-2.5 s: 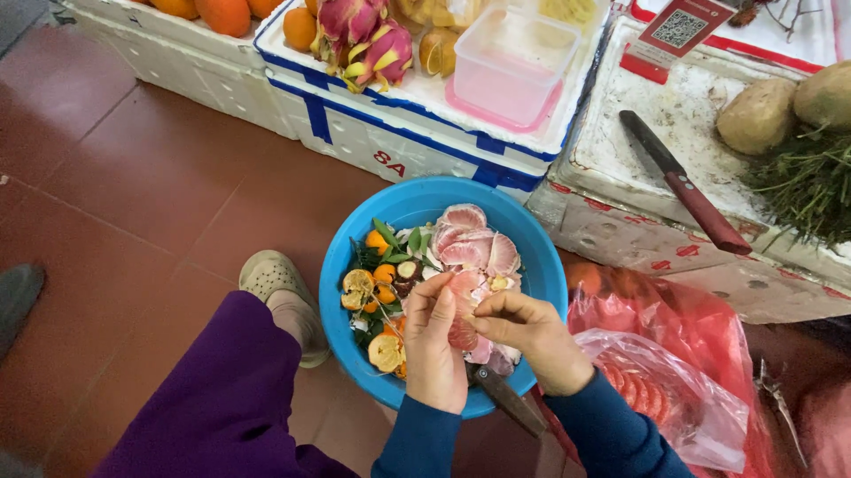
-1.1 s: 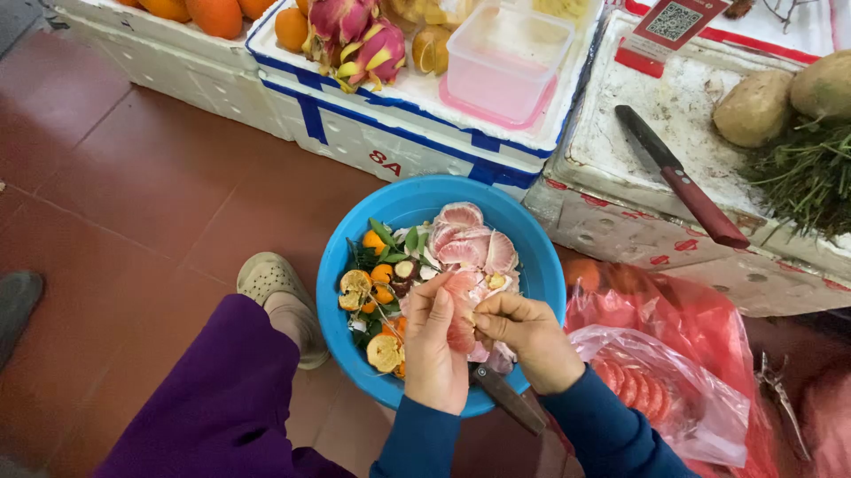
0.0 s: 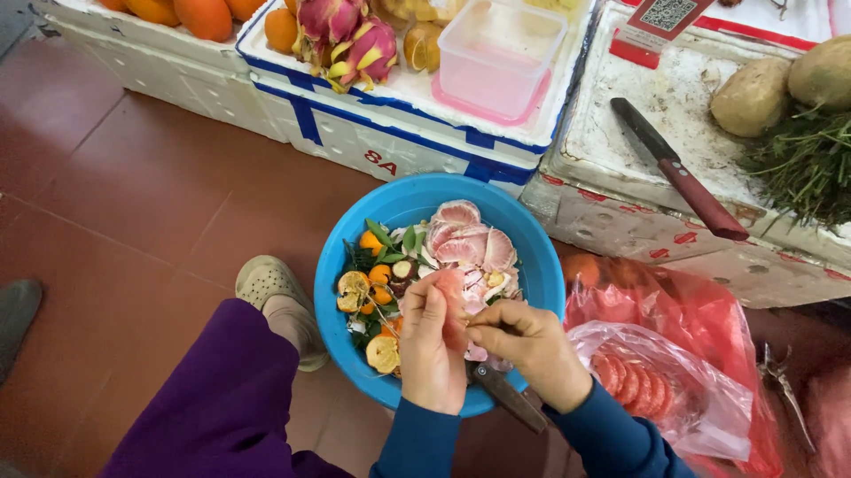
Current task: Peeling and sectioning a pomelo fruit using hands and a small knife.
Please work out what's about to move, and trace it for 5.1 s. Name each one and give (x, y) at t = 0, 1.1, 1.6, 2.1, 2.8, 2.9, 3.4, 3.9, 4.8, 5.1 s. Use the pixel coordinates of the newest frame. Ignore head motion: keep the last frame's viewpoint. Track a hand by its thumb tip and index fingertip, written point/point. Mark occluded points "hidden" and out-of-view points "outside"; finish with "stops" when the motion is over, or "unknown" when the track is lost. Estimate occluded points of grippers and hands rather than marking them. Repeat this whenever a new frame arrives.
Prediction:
knife with brown wooden handle: (503, 392) (503, 392) (503, 392) (503, 392) (503, 392) (503, 392) (503, 392) (503, 392) (512, 395) (526, 371)
peeled pink pomelo segment: (452, 308) (447, 306) (445, 313) (433, 312) (450, 325) (455, 328) (461, 323) (454, 318) (442, 337) (433, 342)
left hand: (429, 290)/(443, 280) (423, 294)/(443, 290) (425, 291)/(439, 281) (412, 299)/(433, 285) (432, 300)/(446, 296) (441, 304)/(453, 298) (442, 298)/(459, 295) (428, 294)/(443, 285) (407, 309)/(428, 277) (390, 308)/(430, 293)
right hand: (477, 336)/(473, 333) (481, 337)/(474, 338) (481, 329)/(482, 328) (460, 346)/(458, 344) (667, 386)/(667, 391) (672, 390)/(670, 394) (672, 396)/(669, 398) (671, 394)/(670, 400) (502, 399)/(491, 340) (528, 364)/(513, 321)

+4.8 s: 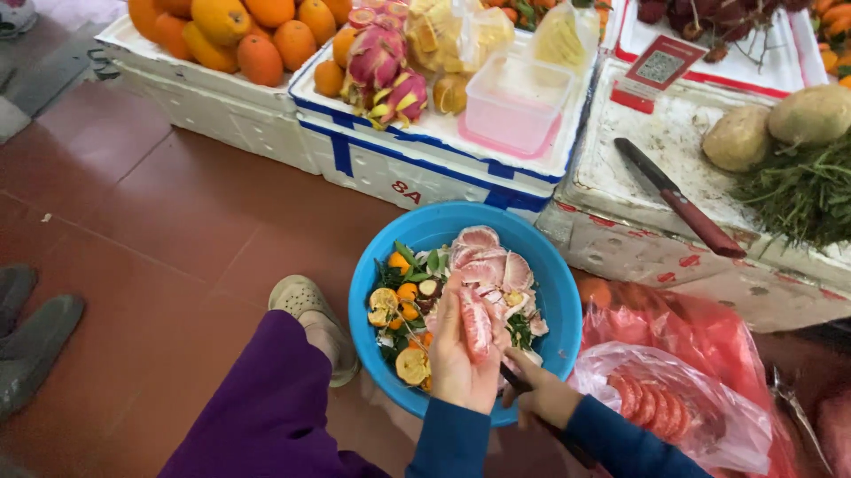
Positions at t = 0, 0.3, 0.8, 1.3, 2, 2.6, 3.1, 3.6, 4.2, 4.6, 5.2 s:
knife with brown wooden handle: (529, 396) (544, 361) (509, 396) (499, 392) (499, 386) (495, 384) (501, 364) (521, 395) (516, 375) (522, 363) (690, 303)
peeled pink pomelo segment: (475, 323) (467, 328) (461, 328) (453, 328) (458, 319) (460, 323) (477, 316) (480, 319) (489, 318) (490, 317) (487, 333)
left hand: (447, 298)/(463, 274) (431, 299)/(464, 288) (415, 304)/(445, 300) (410, 311)/(438, 313) (414, 303)/(438, 283) (420, 306)/(442, 286) (440, 311)/(449, 286) (433, 304)/(457, 277) (464, 309)/(454, 281) (475, 315)/(467, 283) (454, 302)/(477, 277)
right hand: (520, 402)/(507, 349) (544, 357)/(530, 324) (513, 429)/(515, 350) (498, 429)/(504, 350) (505, 418)/(500, 346) (500, 418)/(499, 341) (514, 394)/(508, 343) (539, 434)/(537, 357) (516, 415)/(517, 337) (538, 409)/(522, 350) (698, 298)/(661, 265)

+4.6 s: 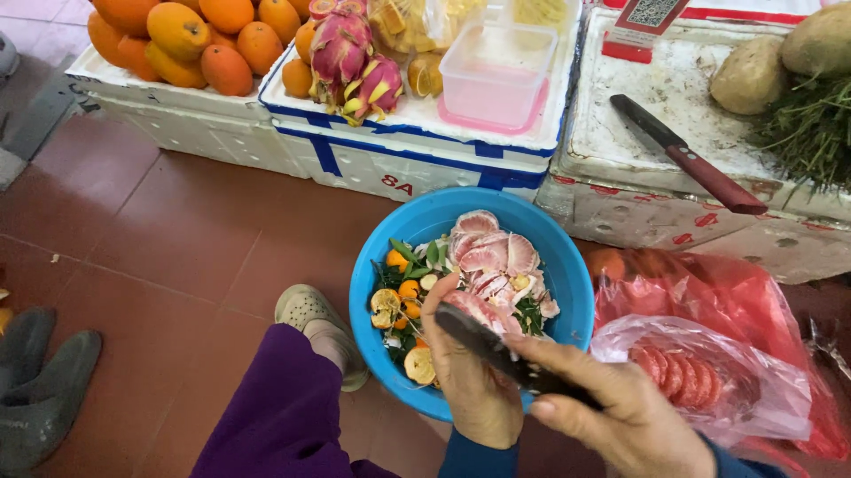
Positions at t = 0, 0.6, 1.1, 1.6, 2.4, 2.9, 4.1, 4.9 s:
knife with brown wooden handle: (516, 364) (699, 278) (616, 383) (546, 381) (539, 380) (535, 373) (557, 396) (537, 365)
peeled pink pomelo segment: (479, 316) (475, 336) (472, 328) (494, 317) (518, 331) (519, 324) (518, 348) (528, 324)
left hand: (461, 317)/(451, 281) (436, 307)/(459, 275) (427, 304)/(454, 276) (485, 316)/(486, 282) (473, 331)/(483, 285) (496, 341)/(498, 297) (485, 324)/(478, 283) (518, 342)/(484, 285)
right hand: (540, 410)/(519, 345) (708, 271)/(663, 235) (592, 344)/(565, 310) (562, 428)/(551, 343) (557, 426)/(546, 336) (555, 426)/(544, 333) (581, 442)/(568, 346) (560, 420)/(553, 333)

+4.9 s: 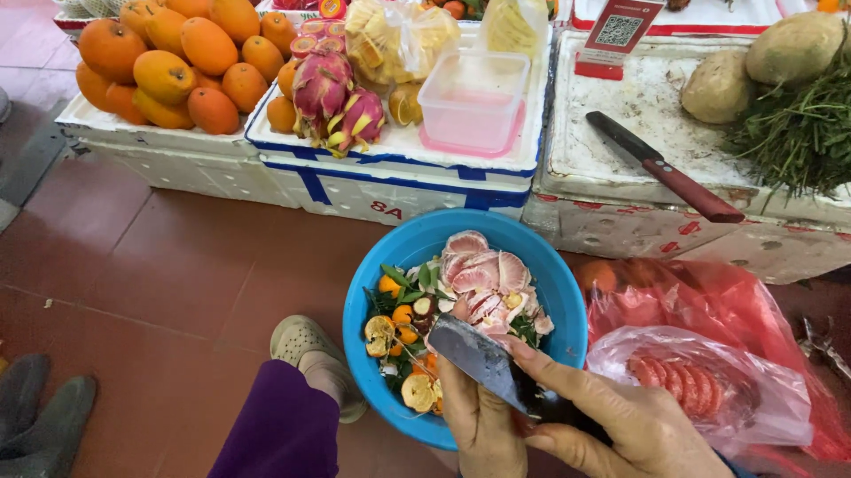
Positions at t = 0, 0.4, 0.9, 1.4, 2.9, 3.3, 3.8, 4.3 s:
knife with brown wooden handle: (519, 388) (545, 380) (585, 365) (515, 365) (485, 375) stops
peeled pink pomelo segment: (503, 348) (520, 399) (520, 385) (457, 359) (673, 383) (637, 360) (626, 371) (629, 372)
left hand: (492, 368)/(460, 312) (501, 363)/(503, 327) (499, 351)/(509, 330) (427, 330)/(439, 308) (583, 357)/(551, 313) (573, 354)/(554, 323) (548, 353)/(531, 327) (409, 326)/(405, 313)
right hand: (541, 443)/(529, 355) (572, 423)/(545, 357) (613, 353)/(542, 339) (504, 370)/(502, 343) (676, 375)/(676, 368) (629, 366)/(640, 354) (622, 359)/(637, 351) (501, 412)/(487, 361)

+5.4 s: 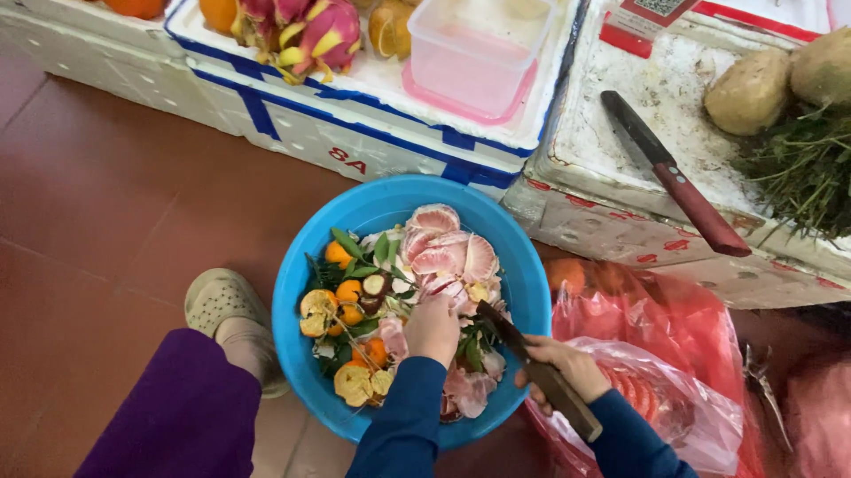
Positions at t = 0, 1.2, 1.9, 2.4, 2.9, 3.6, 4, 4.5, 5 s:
knife with brown wooden handle: (535, 369) (520, 365) (513, 362) (536, 357) outside outside (489, 470) (480, 476) outside
pomelo segment with pale membrane: hidden (446, 259) (466, 254) (430, 342) (403, 409) (413, 441) (434, 430) (450, 440) (455, 443)
left hand: (451, 310)/(450, 306) (477, 288)/(467, 268) (481, 269)/(457, 235) (399, 323)/(418, 313) (362, 389)/(386, 368) (358, 398)/(392, 365) (387, 394)/(421, 380) (407, 404)/(449, 377) (422, 405)/(463, 378)
right hand: (530, 344)/(517, 333) (524, 348)/(512, 335) (519, 355)/(507, 340) (532, 390)/(525, 331) outside/(459, 461) outside/(463, 446) outside/(485, 445) outside/(497, 418) outside/(523, 426)

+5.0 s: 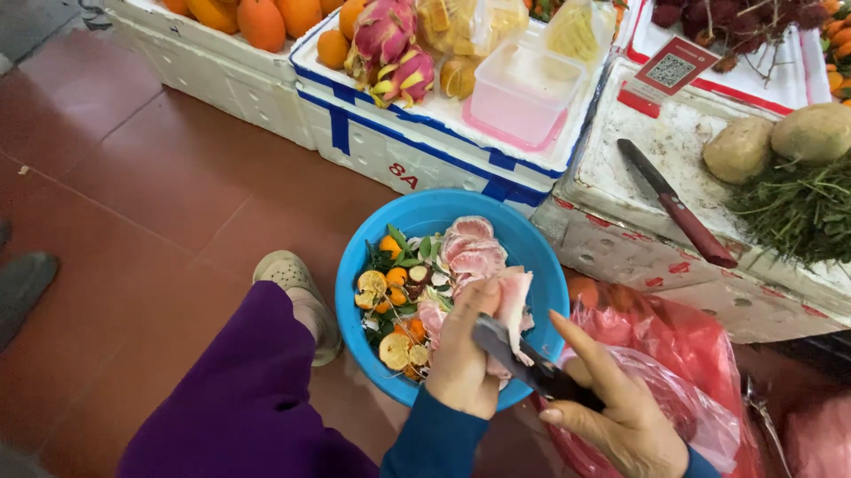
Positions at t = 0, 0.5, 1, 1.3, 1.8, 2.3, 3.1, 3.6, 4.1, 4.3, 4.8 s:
knife with brown wooden handle: (539, 374) (537, 334) (571, 356) (588, 360) (617, 342) (622, 325) (513, 370) (502, 367) (548, 340) (507, 379) (516, 386)
pomelo segment with pale membrane: (508, 316) (519, 340) (525, 343) (524, 350) (523, 361) (516, 374) (481, 314) (479, 304) (462, 309) (467, 315) (488, 321)
strip of pomelo pith: (516, 325) (532, 313) (565, 329) (599, 315) (603, 297) (593, 274) hidden hidden hidden hidden hidden
left hand: (489, 284)/(513, 278) (505, 294)/(519, 270) (515, 297)/(532, 278) (519, 309)/(532, 292) (526, 318)/(539, 307) (534, 328)/(539, 329) (455, 269)/(472, 270) (440, 274)/(461, 272) (425, 273)/(455, 284) (428, 273)/(453, 279) (460, 278)/(477, 285)
right hand: (540, 416)/(553, 315) (545, 391)/(560, 294) (570, 372)/(553, 307) (610, 348)/(547, 323) (643, 334)/(583, 312) (626, 301)/(576, 299) (527, 395)/(507, 329) (516, 400)/(500, 340) (558, 328)/(535, 342) (495, 340)/(497, 315) (509, 318)/(500, 293)

